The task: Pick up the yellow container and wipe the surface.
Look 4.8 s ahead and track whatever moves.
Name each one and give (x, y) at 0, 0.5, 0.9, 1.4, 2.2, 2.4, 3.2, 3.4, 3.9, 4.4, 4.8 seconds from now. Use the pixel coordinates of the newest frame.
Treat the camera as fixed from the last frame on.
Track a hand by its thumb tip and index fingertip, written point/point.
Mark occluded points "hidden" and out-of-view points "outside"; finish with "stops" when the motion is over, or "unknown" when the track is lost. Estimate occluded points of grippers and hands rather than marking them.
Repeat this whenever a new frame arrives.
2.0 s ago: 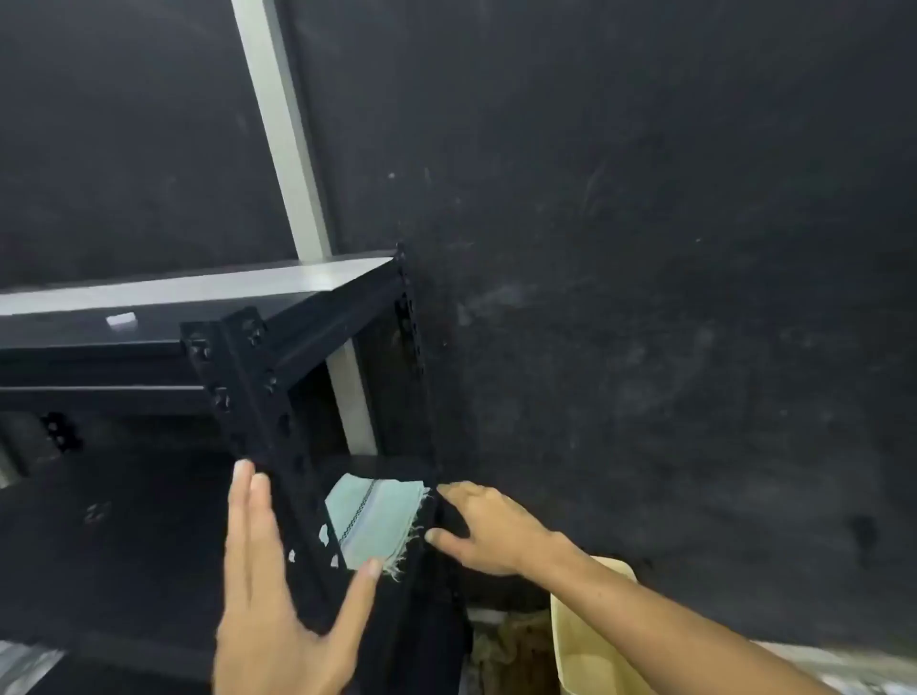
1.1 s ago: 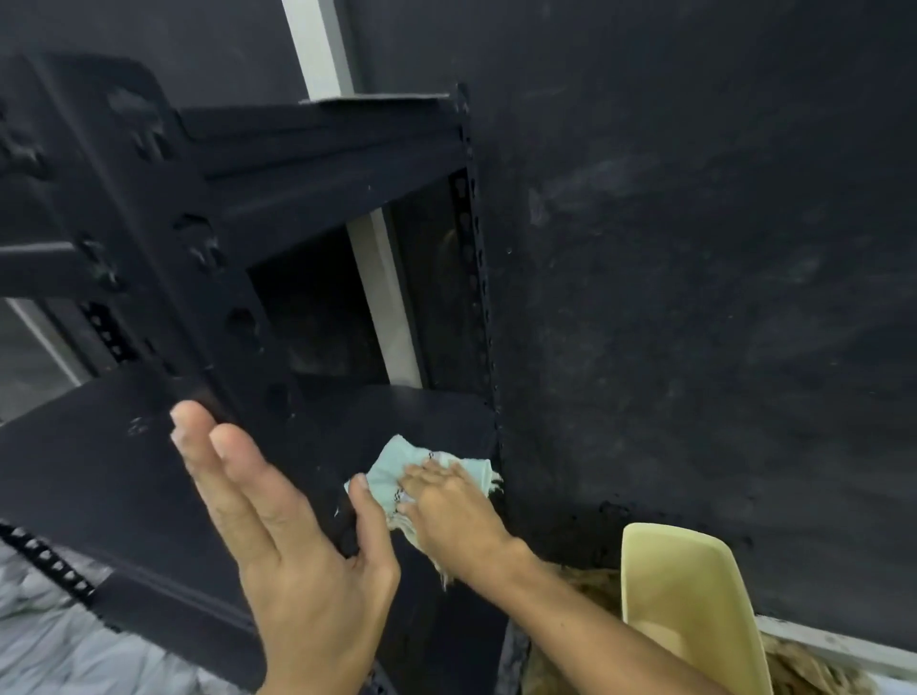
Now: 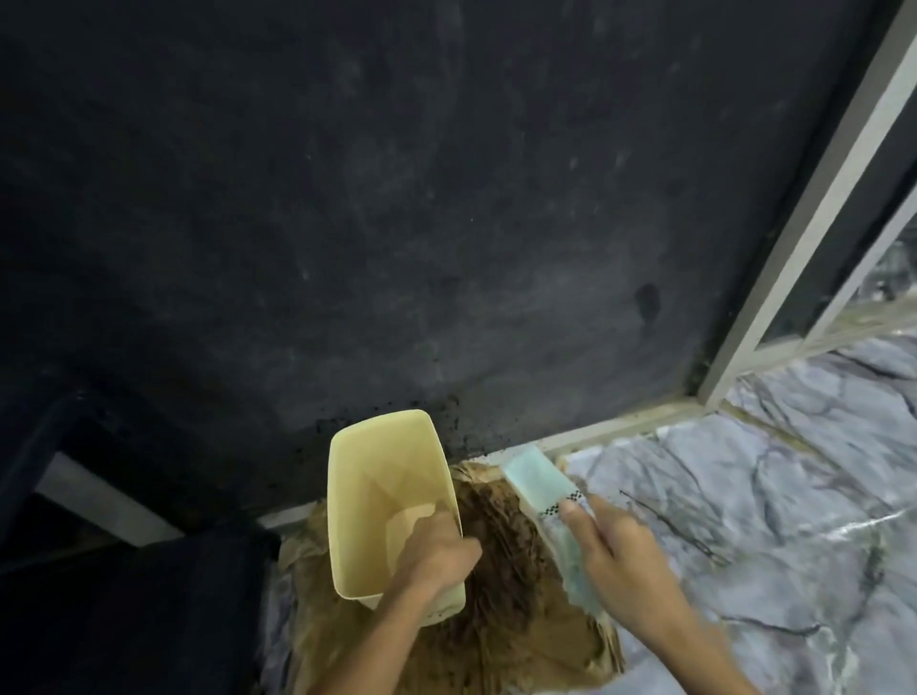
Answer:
light blue rag: (556, 519) (490, 511) (401, 522) (428, 529) (383, 532) (477, 537) (413, 529) (467, 514) (473, 535) (539, 499) (373, 533)
yellow plastic container: (393, 513) (414, 558) (427, 575) (412, 583) (444, 577) (415, 583) (424, 587) (416, 584) (411, 597) (407, 568) (428, 577)
left hand: (472, 541)/(457, 528) (415, 598)/(407, 562) (398, 628)/(389, 557) (404, 648)/(397, 577) (399, 624)/(398, 569) (396, 650)/(398, 577) (408, 660)/(388, 567) (408, 651)/(395, 577) (345, 506)/(371, 534) (351, 543)/(373, 554) (358, 600)/(375, 562)
right hand: (567, 502)/(565, 496) (505, 520)/(474, 522) (393, 542)/(406, 498) (440, 521)/(437, 509) (360, 563)/(360, 512) (474, 556)/(492, 517) (398, 544)/(400, 499) (470, 498)/(485, 478) (477, 545)/(470, 511) (576, 479)/(546, 474) (362, 529)/(353, 496)

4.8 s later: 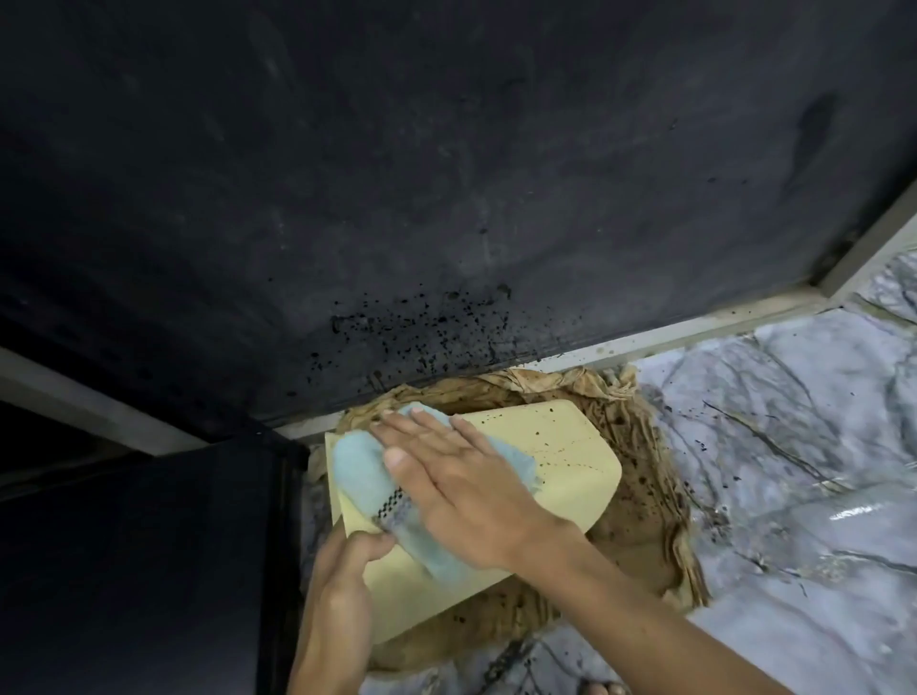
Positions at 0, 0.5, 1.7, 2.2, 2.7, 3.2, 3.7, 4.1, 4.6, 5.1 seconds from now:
light blue rag: (404, 490) (402, 494) (436, 486) (567, 459) (585, 498) (405, 492) (483, 463) (533, 433) (529, 456) (549, 446)
yellow plastic container: (480, 509) (487, 505) (473, 508) (469, 512) (454, 496) (492, 520) (464, 523) (464, 517) (464, 528) (472, 529)
left hand: (392, 544)/(412, 494) (377, 488)/(389, 476) (377, 495)/(390, 492) (405, 453)/(412, 460) (426, 504)/(418, 470) (437, 561)/(416, 466) (463, 588)/(422, 482) (466, 586)/(435, 487) (457, 606)/(430, 507) (392, 407)/(380, 428)
right hand: (391, 456)/(378, 412) (389, 479)/(383, 423) (413, 483)/(414, 421) (557, 442)/(550, 422) (591, 472)/(571, 457) (380, 478)/(368, 437) (449, 439)/(462, 399) (531, 414)/(545, 403) (508, 440)/(515, 407) (541, 436)/(543, 410)

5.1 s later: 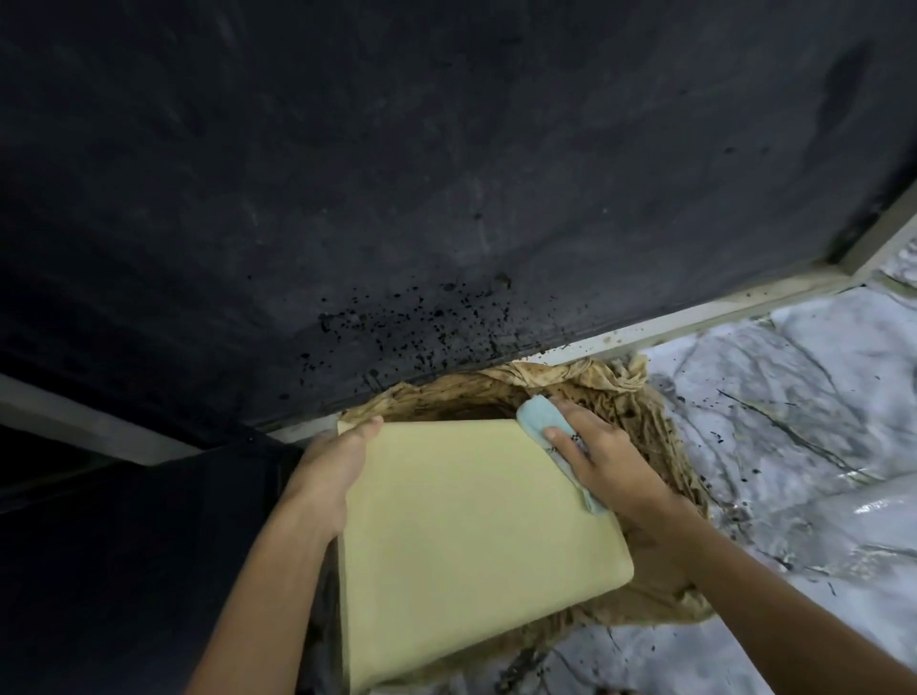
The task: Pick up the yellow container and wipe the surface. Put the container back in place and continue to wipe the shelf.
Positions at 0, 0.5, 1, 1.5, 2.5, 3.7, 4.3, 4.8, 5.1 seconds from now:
light blue rag: (556, 444) (551, 474) (409, 474) (539, 416) (592, 411) (654, 438) (643, 480) (624, 477) (611, 470)
yellow plastic container: (476, 537) (450, 483) (487, 505) (410, 512) (423, 497) (457, 525) (343, 500) (378, 481) (160, 683)
left hand: (386, 410)/(376, 432) (417, 472)/(421, 477) (434, 517)/(414, 466) (396, 533)/(383, 490) (401, 516)/(389, 483) (386, 422)/(381, 454) (479, 487)/(472, 448) (561, 492)/(513, 462) (445, 477)/(422, 431)
right hand: (548, 434)/(548, 406) (551, 437)/(531, 385) (368, 458)/(367, 401) (535, 386)/(552, 356) (599, 378)/(593, 398) (660, 407)/(648, 429) (644, 440)/(621, 422) (633, 427)/(614, 393) (613, 424)/(588, 387)

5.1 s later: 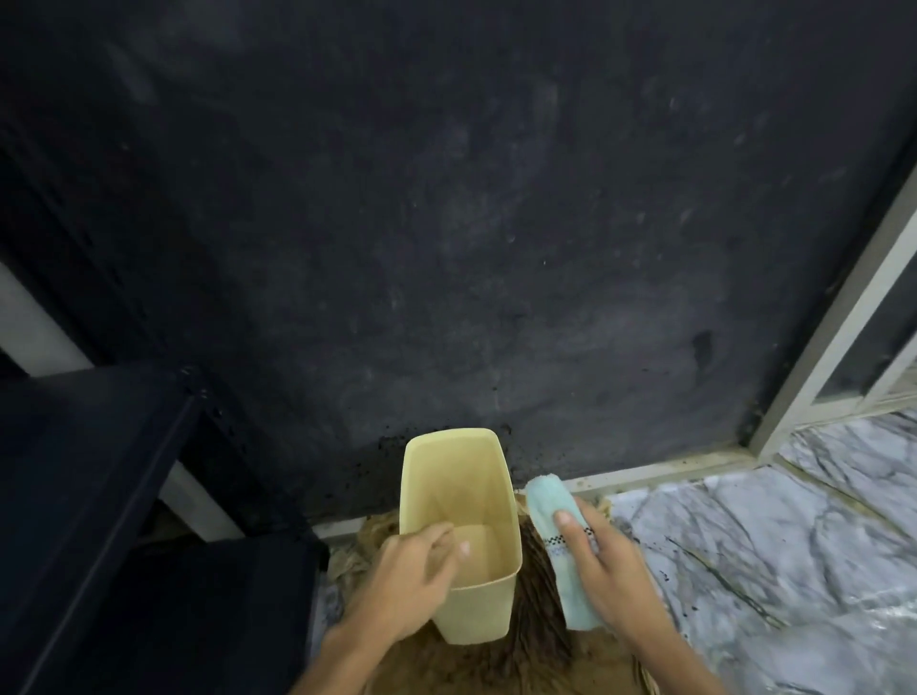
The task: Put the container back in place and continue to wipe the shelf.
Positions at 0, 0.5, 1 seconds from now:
light blue rag: (562, 547) (450, 494) outside
left hand: (468, 540)/(451, 518) (137, 586)/(146, 509) unknown
right hand: (563, 518)/(552, 498) (444, 453)/(423, 419) outside

